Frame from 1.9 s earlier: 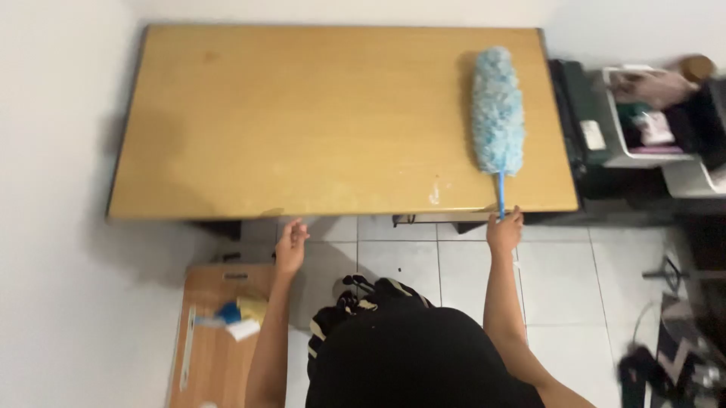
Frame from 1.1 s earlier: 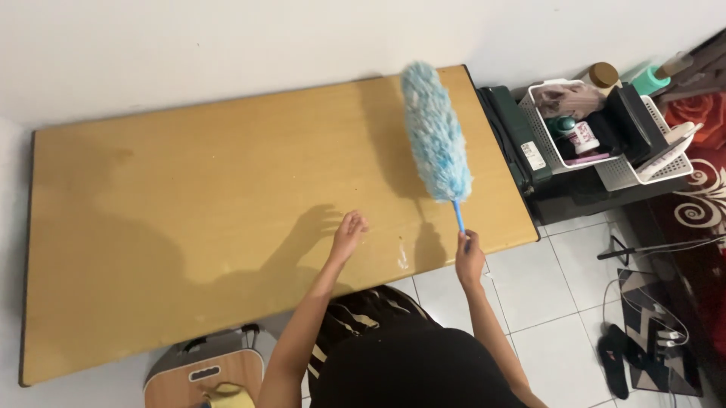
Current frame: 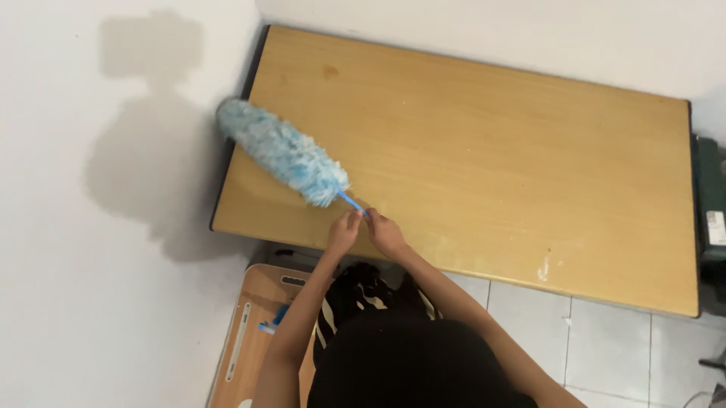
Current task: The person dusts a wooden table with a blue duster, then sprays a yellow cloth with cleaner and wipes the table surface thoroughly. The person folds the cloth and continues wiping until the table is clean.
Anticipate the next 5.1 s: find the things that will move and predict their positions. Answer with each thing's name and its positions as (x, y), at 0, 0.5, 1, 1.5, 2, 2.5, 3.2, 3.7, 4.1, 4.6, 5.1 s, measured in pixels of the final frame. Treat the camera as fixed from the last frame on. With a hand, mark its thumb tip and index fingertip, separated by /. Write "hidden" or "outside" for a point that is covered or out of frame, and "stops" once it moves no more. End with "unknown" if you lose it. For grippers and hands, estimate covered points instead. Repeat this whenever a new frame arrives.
fluffy blue duster: (297, 162) (369, 116) (345, 80) (301, 89) (369, 97) (424, 143) (497, 215) (586, 320) (541, 207) (429, 124) (580, 234)
left hand: (360, 211)/(359, 212) (317, 198)/(306, 174) (316, 192)/(303, 171) (315, 182)/(305, 166) (331, 181)/(323, 166) (412, 213)/(410, 215) (451, 285)/(451, 277) (517, 355)/(512, 354) (491, 285)/(493, 289) (437, 189)/(438, 193) (523, 281)/(515, 282)
right hand: (365, 219)/(366, 213) (393, 205)/(394, 201) (378, 157)/(381, 156) (353, 157)/(355, 155) (386, 170)/(386, 172) (407, 222)/(401, 224) (438, 285)/(444, 285) (504, 356)/(494, 356) (487, 302)/(498, 294) (434, 218)/(427, 225) (497, 291)/(482, 288)

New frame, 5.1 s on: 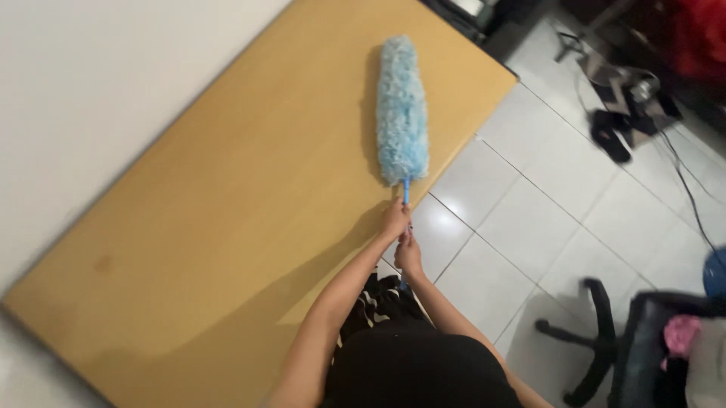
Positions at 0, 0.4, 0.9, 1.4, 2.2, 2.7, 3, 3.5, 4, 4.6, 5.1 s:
fluffy blue duster: (402, 126) (474, 107) (340, 101) (434, 94) (423, 83) (499, 141) (480, 66) (270, 147) (333, 69) (435, 38) (322, 1)
left hand: (411, 201)/(408, 205) (450, 200)/(454, 200) (368, 167)/(370, 174) (414, 174)/(415, 181) (413, 156)/(412, 158) (463, 190)/(462, 189) (446, 160)/(450, 156) (347, 175)/(347, 175) (380, 118)/(366, 117) (405, 91)/(401, 90) (317, 62)/(313, 62)
right hand: (406, 230)/(396, 237) (443, 216)/(433, 223) (371, 192)/(366, 204) (409, 197)/(397, 207) (408, 180)/(398, 190) (445, 196)/(432, 202) (430, 185)/(420, 195) (372, 191)/(376, 200) (388, 141)/(384, 155) (392, 105)/(381, 105) (296, 86)/(290, 90)

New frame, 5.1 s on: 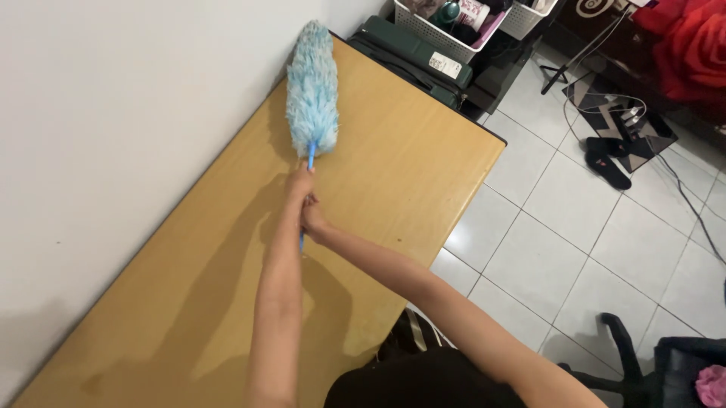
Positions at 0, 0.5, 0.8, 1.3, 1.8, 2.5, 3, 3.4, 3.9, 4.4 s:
fluffy blue duster: (313, 105) (445, 178) (475, 219) (357, 79) (297, 144) (228, 304) outside outside outside outside
left hand: (316, 162)/(312, 160) (400, 231)/(401, 224) (430, 239)/(427, 240) (378, 144)/(381, 141) (336, 190)/(347, 201) (298, 317)/(310, 320) (291, 403)/(304, 398) outside (334, 404)/(341, 398) outside
right hand: (299, 195)/(293, 200) (365, 247)/(359, 243) (398, 238)/(393, 231) (383, 168)/(376, 173) (357, 233)/(360, 236) (335, 346)/(342, 339) (340, 403)/(342, 390) outside (375, 388)/(377, 377) outside

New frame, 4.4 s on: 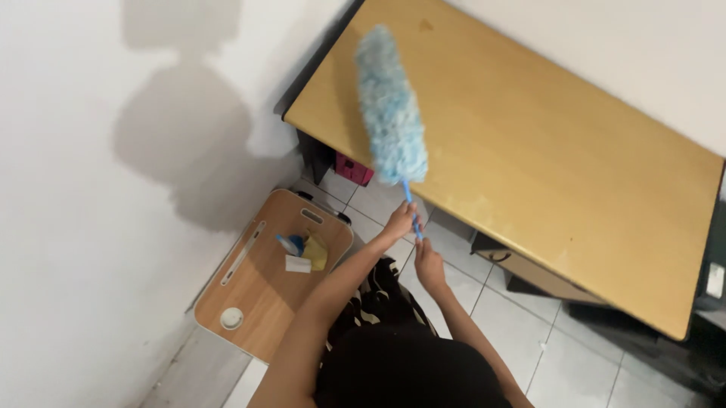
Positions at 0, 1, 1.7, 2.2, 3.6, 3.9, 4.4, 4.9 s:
fluffy blue duster: (394, 125) (514, 197) (567, 323) (485, 146) (424, 35) (404, 30) (417, 14) (384, 33)
left hand: (418, 199)/(419, 207) (450, 252)/(448, 255) (483, 317)/(485, 310) (454, 214)/(450, 217) (344, 148)/(336, 131) (321, 144)/(300, 124) (325, 138)/(291, 117) (294, 138)/(260, 120)
right hand: (417, 240)/(419, 244) (413, 271)/(412, 274) (462, 309)/(443, 302) (435, 236)/(441, 229) (455, 112)/(454, 102) (459, 100)/(455, 87) (466, 82)/(464, 71) (433, 109)/(430, 102)

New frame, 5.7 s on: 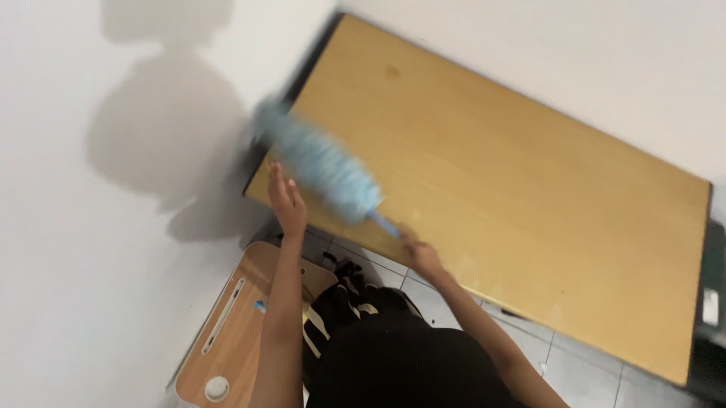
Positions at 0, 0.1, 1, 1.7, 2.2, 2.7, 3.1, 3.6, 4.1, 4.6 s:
fluffy blue duster: (331, 176) (321, 197) (617, 313) (561, 215) (646, 303) (614, 227) (659, 232) (710, 234) outside (619, 178)
left hand: (291, 180)/(277, 163) (312, 177)/(302, 158) (470, 245)/(474, 218) (461, 226)/(477, 206) (499, 207)/(518, 201) (506, 209)/(527, 187) (513, 208)/(533, 186) (520, 205)/(537, 183) stops
right hand: (405, 247)/(400, 230) (402, 261)/(400, 249) (537, 371)/(545, 370) (518, 294)/(524, 290) (540, 334)/(537, 333) (550, 286)/(548, 291) (587, 278)/(576, 281) (650, 276)/(646, 282) (675, 254)/(659, 258) (593, 251)/(585, 255)

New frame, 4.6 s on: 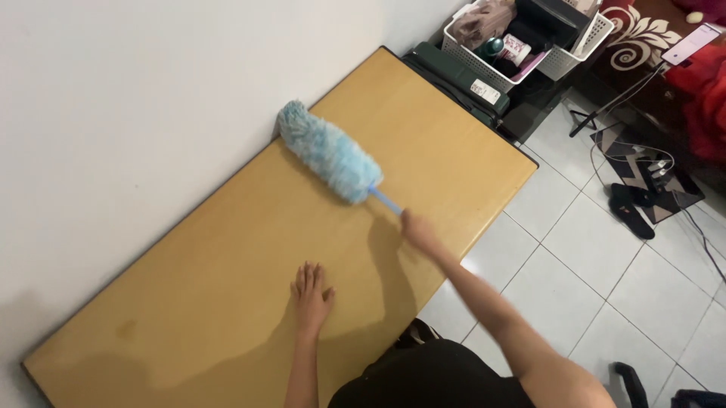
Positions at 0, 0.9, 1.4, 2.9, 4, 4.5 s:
fluffy blue duster: (338, 162) (208, 401) (380, 161) (520, 212) (492, 229) (497, 232)
left hand: (336, 287)/(317, 264) (191, 405)/(171, 403) outside (438, 288)/(434, 270) (465, 276)/(458, 252) (466, 276)/(460, 252)
right hand: (402, 215)/(405, 217) (322, 357)/(321, 346) (415, 235)/(416, 237) (482, 258)/(470, 265) (455, 268)/(446, 279) (462, 267)/(453, 279)

